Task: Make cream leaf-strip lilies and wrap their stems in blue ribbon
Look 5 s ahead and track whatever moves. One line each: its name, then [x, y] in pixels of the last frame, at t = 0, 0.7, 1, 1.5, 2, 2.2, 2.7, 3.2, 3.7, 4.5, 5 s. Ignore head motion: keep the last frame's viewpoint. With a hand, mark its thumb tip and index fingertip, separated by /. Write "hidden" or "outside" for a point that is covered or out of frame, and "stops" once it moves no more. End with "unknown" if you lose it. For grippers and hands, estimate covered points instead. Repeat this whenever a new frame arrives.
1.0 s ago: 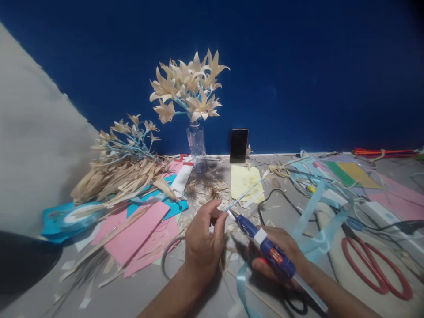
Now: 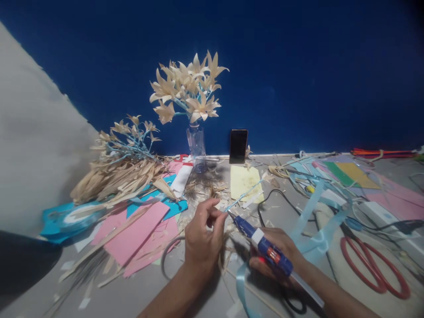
blue hot glue gun: [264, 246] [266, 236] [310, 206] [280, 212] [279, 219] hidden hidden hidden [284, 220] stops
cream lily with blue ribbon-wrapped stem: [249, 191] [248, 189] [246, 186] [243, 185] [259, 193] [268, 206] [273, 219] [272, 222] [272, 217] [272, 219] [274, 223]
left hand: [220, 213]/[218, 203] [220, 213]/[215, 202] [220, 209]/[209, 198] [221, 207]/[207, 194] [233, 215]/[220, 201] [241, 224]/[228, 207] [236, 232]/[239, 233] [242, 240]/[238, 249] [241, 252]/[250, 259] [238, 241]/[235, 252] [237, 251]/[242, 261]
right hand: [248, 259]/[259, 260] [252, 249]/[263, 250] [322, 215]/[323, 210] [280, 213]/[281, 213] [292, 219]/[280, 207] [270, 218]/[260, 214] [265, 222]/[260, 227] [257, 230]/[257, 236] [258, 223]/[272, 245] [273, 213]/[265, 220] [268, 210]/[279, 233]

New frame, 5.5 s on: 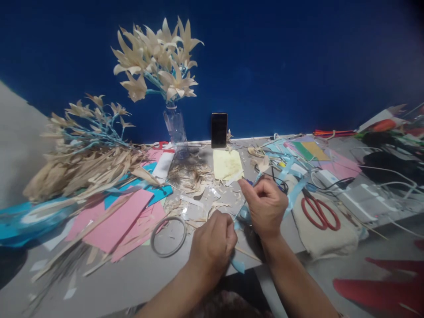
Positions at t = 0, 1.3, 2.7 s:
cream lily with blue ribbon-wrapped stem: [248, 194] [257, 228] [246, 219]
left hand: [225, 224]/[231, 233] [219, 251]/[228, 258] [214, 249]/[215, 262]
right hand: [243, 179]/[256, 200] [235, 246]/[243, 258] [223, 231]/[234, 243]

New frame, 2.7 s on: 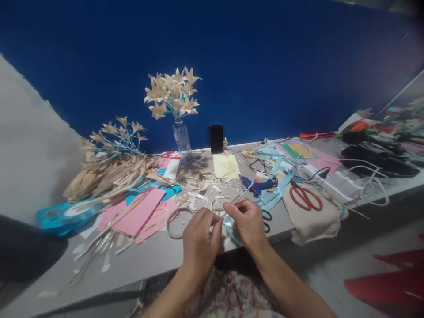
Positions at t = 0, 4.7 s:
left hand: [218, 220]/[220, 230] [213, 121]/[223, 127]
right hand: [224, 204]/[233, 214] [229, 125]/[225, 129]

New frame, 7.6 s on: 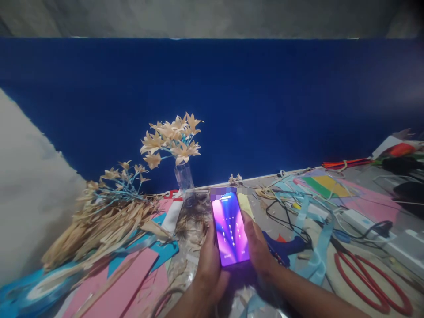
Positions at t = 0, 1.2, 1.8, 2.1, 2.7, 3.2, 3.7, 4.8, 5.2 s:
black smartphone: [231, 228] [223, 225] [215, 219] [215, 220] [216, 220] [219, 222] [219, 222] [215, 220] [216, 221]
left hand: [219, 218]/[235, 216] [211, 215]/[229, 212] [203, 213]/[223, 214] [204, 214]/[223, 213] [204, 214]/[226, 216] [207, 215]/[228, 217] [207, 216]/[229, 217] [206, 213]/[225, 216] [206, 214]/[223, 215]

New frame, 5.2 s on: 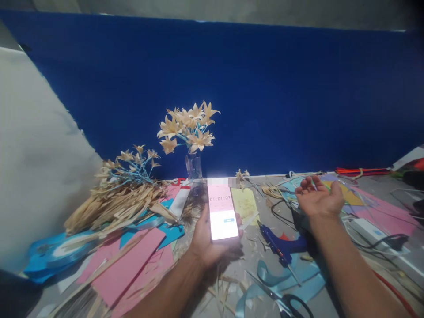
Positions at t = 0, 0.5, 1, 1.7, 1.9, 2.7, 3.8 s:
black smartphone: [223, 210] [222, 211] [222, 209] [225, 212] [228, 214] [232, 217] [232, 217]
left hand: [214, 203]/[231, 206] [214, 202]/[231, 206] [216, 202]/[229, 202] [216, 204]/[235, 209] [220, 205]/[240, 212] [221, 205]/[245, 215] [222, 207]/[246, 219]
right hand: [337, 184]/[316, 179] [332, 182]/[311, 179] [242, 243]/[231, 223] [261, 209]/[249, 199] [266, 208]/[253, 196] [265, 219]/[252, 202] [265, 219]/[252, 201]

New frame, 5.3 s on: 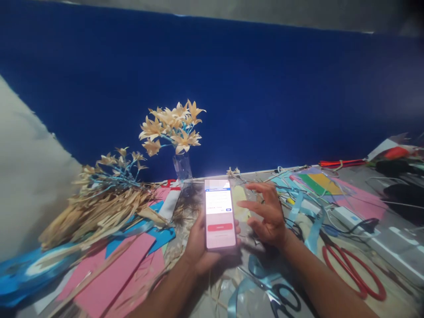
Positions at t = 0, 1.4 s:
right hand: [248, 221]/[238, 207] [280, 173]/[273, 177]

